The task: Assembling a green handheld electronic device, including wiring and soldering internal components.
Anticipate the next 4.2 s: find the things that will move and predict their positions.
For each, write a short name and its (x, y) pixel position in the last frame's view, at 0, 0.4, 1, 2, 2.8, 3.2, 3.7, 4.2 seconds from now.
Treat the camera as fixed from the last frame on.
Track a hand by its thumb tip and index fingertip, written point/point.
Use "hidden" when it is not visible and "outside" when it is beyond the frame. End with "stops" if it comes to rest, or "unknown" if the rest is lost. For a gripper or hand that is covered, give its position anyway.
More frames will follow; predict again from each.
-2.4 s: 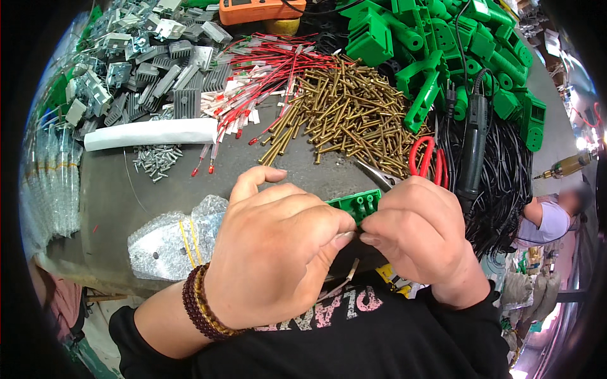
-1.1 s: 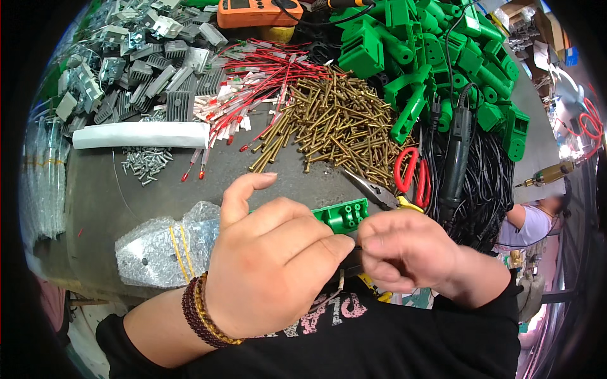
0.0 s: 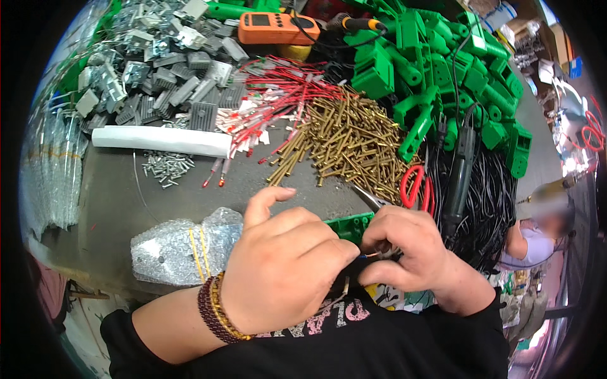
black power cord: (372, 256) (411, 243) (392, 254) (361, 257) (380, 260) (379, 243) (370, 249) (360, 254)
small cream insulating sleeve: hidden (266, 137) (350, 189) hidden hidden (322, 262) stops
left hand: (333, 259)/(344, 254) (335, 262)/(350, 251) (340, 262)/(349, 252) (333, 261)/(338, 246) (332, 268)/(338, 245) (223, 290)/(218, 201) (265, 328)/(274, 296) (276, 337)/(272, 311)
right hand: (352, 269)/(373, 253) (279, 145)/(292, 139) (360, 199)/(358, 185) (371, 262)/(362, 251) (380, 250)/(382, 248) (383, 252)/(389, 237) (296, 321)/(294, 315) (283, 340)/(283, 337)

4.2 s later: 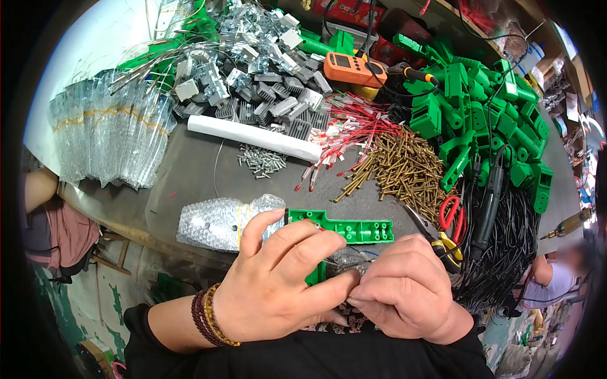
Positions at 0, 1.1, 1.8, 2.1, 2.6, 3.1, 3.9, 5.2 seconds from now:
black and yellow soldering iron: (413, 73) (413, 73) (413, 73) (416, 71) (429, 197) (405, 202) (406, 205) (431, 179)
long white solder box: (254, 136) (254, 136) (247, 147) (243, 136) (257, 131) (262, 135) (266, 135) (269, 131)
thin silver solder wire: (214, 175) (214, 175) (209, 149) (201, 172) (235, 195) (246, 200) (252, 204) (233, 158)
left hand: (332, 310)/(341, 281) (344, 309)/(342, 269) (195, 193)/(198, 188) (167, 169)/(160, 167) (292, 293)/(302, 282) (307, 284)/(329, 268) (312, 284)/(326, 271) (296, 218)/(306, 218)
right hand: (348, 301)/(358, 288) (354, 282)/(365, 273) (436, 103)/(442, 76) (429, 74)/(431, 58) (474, 151)/(448, 145) (453, 153)/(426, 148) (457, 156)/(430, 151) (482, 169)/(462, 150)

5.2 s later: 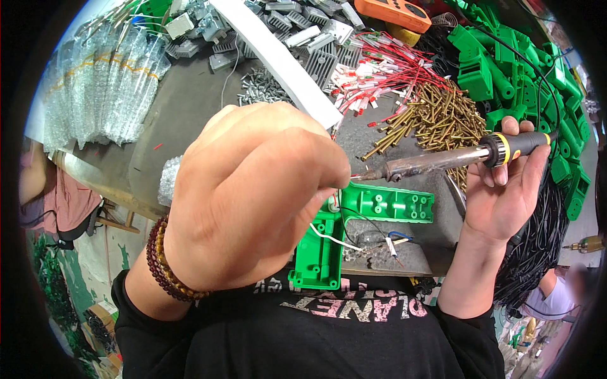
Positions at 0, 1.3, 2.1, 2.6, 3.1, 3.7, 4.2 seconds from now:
black and yellow soldering iron: (493, 150) (508, 184) (489, 191) (488, 191) (486, 192) (524, 203) (477, 28)
long white solder box: (278, 59) (318, 63) (309, 74) (309, 78) (289, 74) (275, 58) (278, 59)
thin silver solder wire: (225, 93) (247, 173) (282, 167) (292, 173) (265, 80) (294, 112) (310, 113)
left hand: (306, 178)/(321, 181) (343, 306)/(347, 319) (358, 298)/(365, 290) (358, 295)/(365, 287) (252, 103)/(249, 108) (273, 129)/(276, 116) (278, 118)/(279, 115)
right hand: (545, 153)/(526, 122) (555, 154)/(538, 126) (544, 147)/(519, 125) (544, 147)/(522, 126) (542, 145)/(519, 125) (576, 178)/(560, 143) (482, 38)/(487, 22)

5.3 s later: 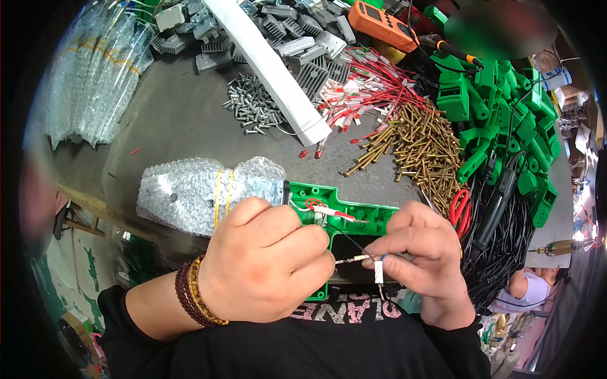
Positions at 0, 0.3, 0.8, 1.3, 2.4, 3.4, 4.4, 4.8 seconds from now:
black power cord: (403, 258) (405, 249) (407, 246) (400, 252) (407, 209) stops
gray ribbed block: hidden hidden hidden hidden hidden (204, 67) (270, 285) (266, 284)
small cream insulating sleeve: (359, 258) (357, 256) (357, 255) (350, 256) (351, 203) stops
left hand: (304, 272)/(309, 266) (306, 269)/(315, 262) (308, 269)/(314, 261) (310, 268)/(311, 262) (282, 241)/(303, 201) (204, 80)/(193, 57) (283, 308)/(283, 261) (285, 310)/(275, 261)
right hand: (372, 265)/(370, 249) (368, 262)/(369, 245) (366, 262)/(370, 245) (369, 270)/(366, 252) (317, 262)/(306, 235) (328, 297)/(320, 290) (329, 293)/(319, 288) (331, 300)/(325, 293)

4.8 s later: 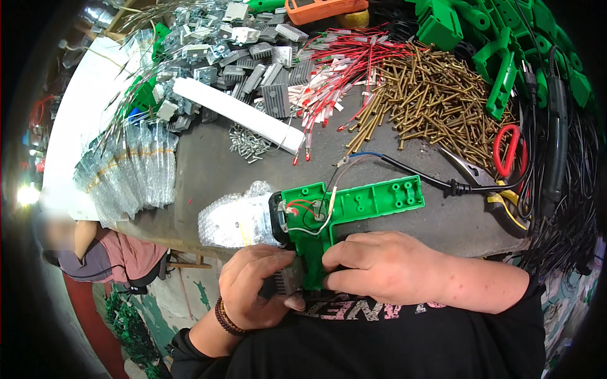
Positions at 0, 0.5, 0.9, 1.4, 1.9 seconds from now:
green device housing with bubble-wrapped plate: (306, 213) (301, 209) (328, 203) (331, 196) (306, 209)
left hand: (313, 300)/(288, 258) (307, 284)/(287, 249) (371, 284)/(359, 216) (355, 251)/(358, 168) (201, 42)/(193, 43)
right hand: (351, 290)/(343, 283) (346, 287)/(342, 279) (344, 289)/(341, 278) (344, 281)/(337, 267) (342, 283)/(330, 267)

